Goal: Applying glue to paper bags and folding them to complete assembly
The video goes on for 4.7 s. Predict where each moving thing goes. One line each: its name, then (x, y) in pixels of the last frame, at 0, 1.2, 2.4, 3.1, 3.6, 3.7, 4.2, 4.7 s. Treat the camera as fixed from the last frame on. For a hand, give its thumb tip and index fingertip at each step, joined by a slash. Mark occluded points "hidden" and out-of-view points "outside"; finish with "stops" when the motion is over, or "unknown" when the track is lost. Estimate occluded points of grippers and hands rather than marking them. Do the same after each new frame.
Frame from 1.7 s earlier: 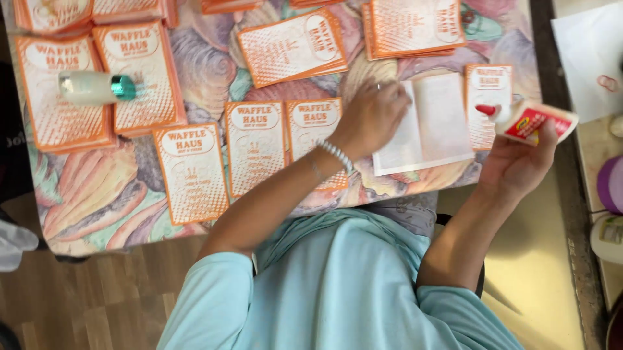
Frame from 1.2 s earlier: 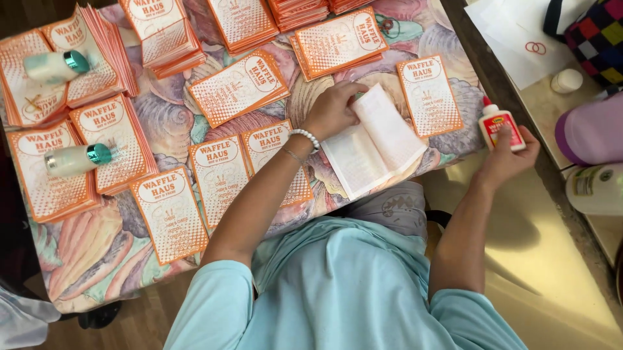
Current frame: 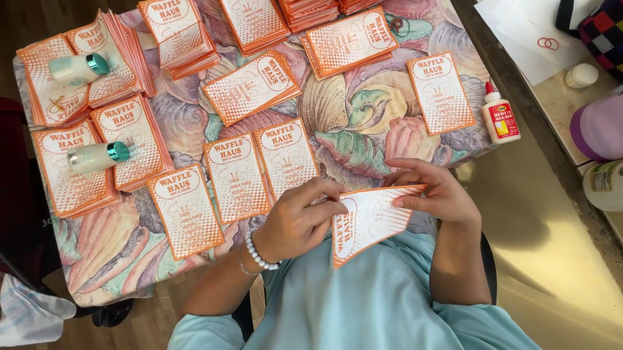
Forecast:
orange and white Waffle Haus paper bag: (372, 218) (388, 183) (367, 182) (378, 178) (362, 187) (360, 188) (322, 148) (317, 133)
left hand: (327, 205)/(346, 214) (366, 168)/(364, 160) (360, 172)/(366, 171) (344, 165)/(346, 164) (356, 177)/(362, 178) (350, 180)/(356, 179) (274, 147)/(272, 141) (274, 140)/(282, 137)
right hand: (394, 207)/(388, 162) (400, 182)/(454, 128) (364, 172)/(366, 166) (412, 187)/(407, 139) (356, 182)/(358, 172) (364, 177)/(362, 178) (482, 155)/(437, 130) (366, 142)/(360, 121)

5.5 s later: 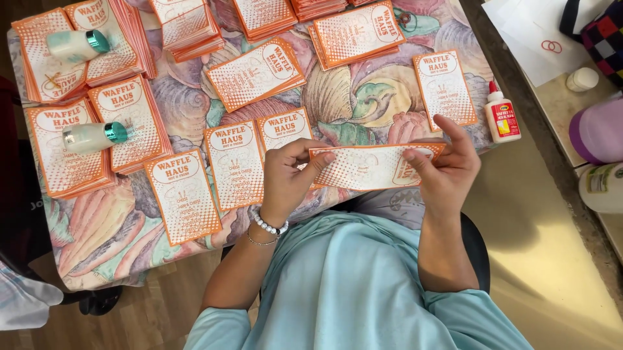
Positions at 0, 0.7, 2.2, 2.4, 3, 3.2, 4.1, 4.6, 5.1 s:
orange and white Waffle Haus paper bag: (373, 166) (376, 161) (373, 162) (350, 171) (343, 169) (343, 165) (341, 166) (350, 161) (341, 175)
left hand: (332, 157)/(329, 150) (314, 147)/(319, 144) (331, 146)/(334, 146) (340, 153)/(343, 153) (260, 140)/(259, 139) (266, 143)/(266, 142) (267, 148)/(267, 146) (277, 154)/(276, 150) (331, 154)/(335, 154)
right hand: (405, 158)/(441, 118) (438, 146)/(481, 115) (394, 148)/(419, 109) (348, 154)/(349, 151) (446, 137)/(428, 147) (434, 165)/(434, 104) (421, 138)/(459, 99) (427, 133)/(456, 107) (342, 157)/(342, 156)

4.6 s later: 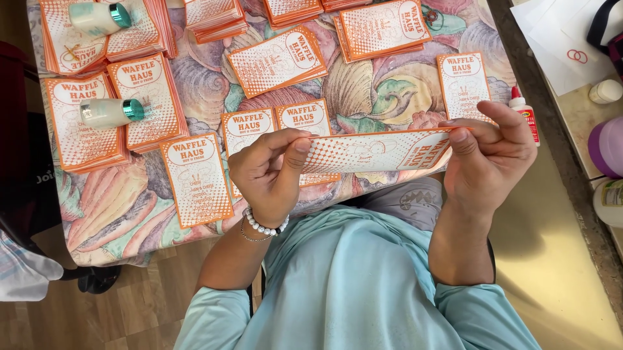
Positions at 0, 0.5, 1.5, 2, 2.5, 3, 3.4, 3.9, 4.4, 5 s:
orange and white Waffle Haus paper bag: (376, 153) (365, 167) (434, 220) (471, 88) stops
orange and white Waffle Haus paper bag: (305, 128) (305, 128) (305, 128) (309, 136) (348, 122) (399, 115) (402, 107) (401, 103) (388, 107) (382, 116)
left hand: (303, 139)/(302, 136) (358, 144)/(362, 144) (378, 184)/(383, 179) (325, 180)/(323, 175) (379, 152)/(380, 148) (391, 147)/(391, 146) (364, 149)/(343, 111) (376, 176)/(372, 138) (369, 192)/(359, 154) (353, 191)/(356, 161)
right hand: (454, 130)/(486, 106) (366, 148)/(366, 148) (434, 198)/(413, 184) (495, 86)/(499, 81) (415, 132)/(437, 112) (409, 145)/(428, 120) (439, 130)/(444, 114) (388, 141)/(389, 124) (398, 141)/(392, 125) (508, 141)/(521, 121)

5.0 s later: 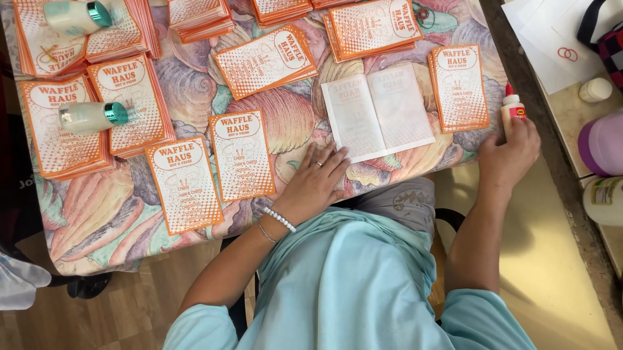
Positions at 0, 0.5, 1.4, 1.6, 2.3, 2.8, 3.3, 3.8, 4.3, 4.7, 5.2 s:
white glue bottle with red tip: (514, 117) (530, 129) (418, 163) (418, 164) (411, 172) (393, 156) (358, 151) (359, 150) (383, 147) (411, 144) (444, 142)
left hand: (346, 192)/(350, 162) (342, 195)/(343, 166) (395, 194)/(382, 155) (397, 193)/(382, 153) (365, 188)/(355, 156) (340, 197)/(339, 166) (338, 205)/(340, 174) (340, 224)/(341, 175) stops
right hand: (501, 140)/(514, 120) (546, 131)/(543, 140) (413, 149)/(416, 151) (406, 159)/(414, 158) (402, 169)/(407, 166) (386, 164)/(395, 150) (360, 153)/(375, 146) (359, 153)/(377, 146) (382, 146)/(399, 139) (408, 141)/(426, 133) (448, 132)/(462, 131)

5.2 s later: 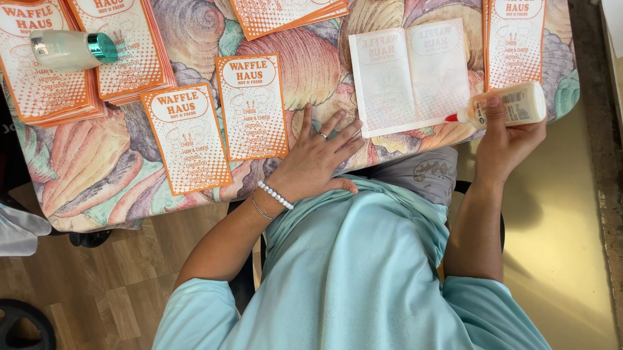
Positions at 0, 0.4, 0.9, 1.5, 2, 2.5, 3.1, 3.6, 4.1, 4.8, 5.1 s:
white glue bottle with red tip: (504, 107) (526, 106) (500, 105) (405, 107) (402, 80) (393, 45) outside outside (605, 108) (566, 96) (562, 94)
orange and white Waffle Haus paper bag: (410, 78) (410, 78) (410, 78) (410, 78) (410, 78) (410, 78) (410, 78) (410, 78) (412, 81) (412, 128) (440, 169)
left hand: (361, 194)/(365, 140) (360, 194)/(363, 140) (356, 192)/(361, 140) (357, 193)/(358, 140) (358, 191)/(358, 141) (359, 192)/(358, 138) (358, 191)/(358, 137) (351, 144)/(346, 121) (400, 68)/(422, 15) (407, 75)/(415, 79) (424, 110)/(438, 121)
right hand: (496, 96)/(512, 95) (522, 92)/(540, 93) (492, 93)/(502, 99) (387, 104)/(404, 96) (386, 77)/(401, 69) (375, 40)/(392, 39) outside outside (609, 110)/outside (581, 93)/(589, 98) (531, 149)/(567, 89)

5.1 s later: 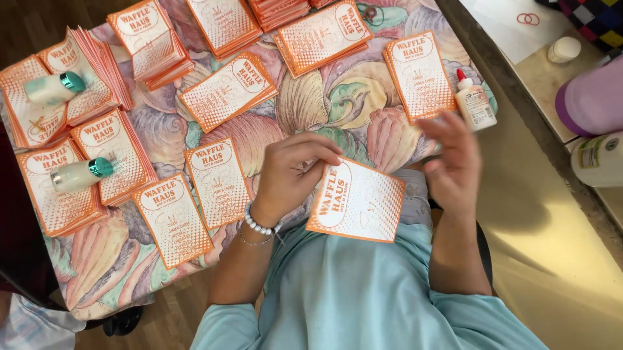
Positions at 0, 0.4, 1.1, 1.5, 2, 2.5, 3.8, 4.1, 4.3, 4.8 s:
orange and white Waffle Haus paper bag: (356, 200) (311, 192) (343, 184) (346, 192) (346, 187) (342, 186) (335, 195) (340, 197) (310, 191) (300, 187)
left hand: (331, 157)/(340, 164) (243, 184)/(251, 183) (315, 170)/(311, 161) (318, 172)/(314, 159) (316, 168)/(315, 162) (312, 168)/(316, 166) (315, 183)/(319, 186) (312, 180)/(316, 178) (278, 172)/(279, 166) (267, 163)/(276, 166)
right hand: (426, 167)/(445, 112) (357, 183)/(375, 117) (373, 174)/(412, 115) (374, 173)/(416, 116) (379, 168)/(399, 127) (375, 166)/(381, 163) (350, 180)/(397, 119) (377, 167)/(427, 110) (441, 138)/(472, 108) (338, 174)/(341, 127)

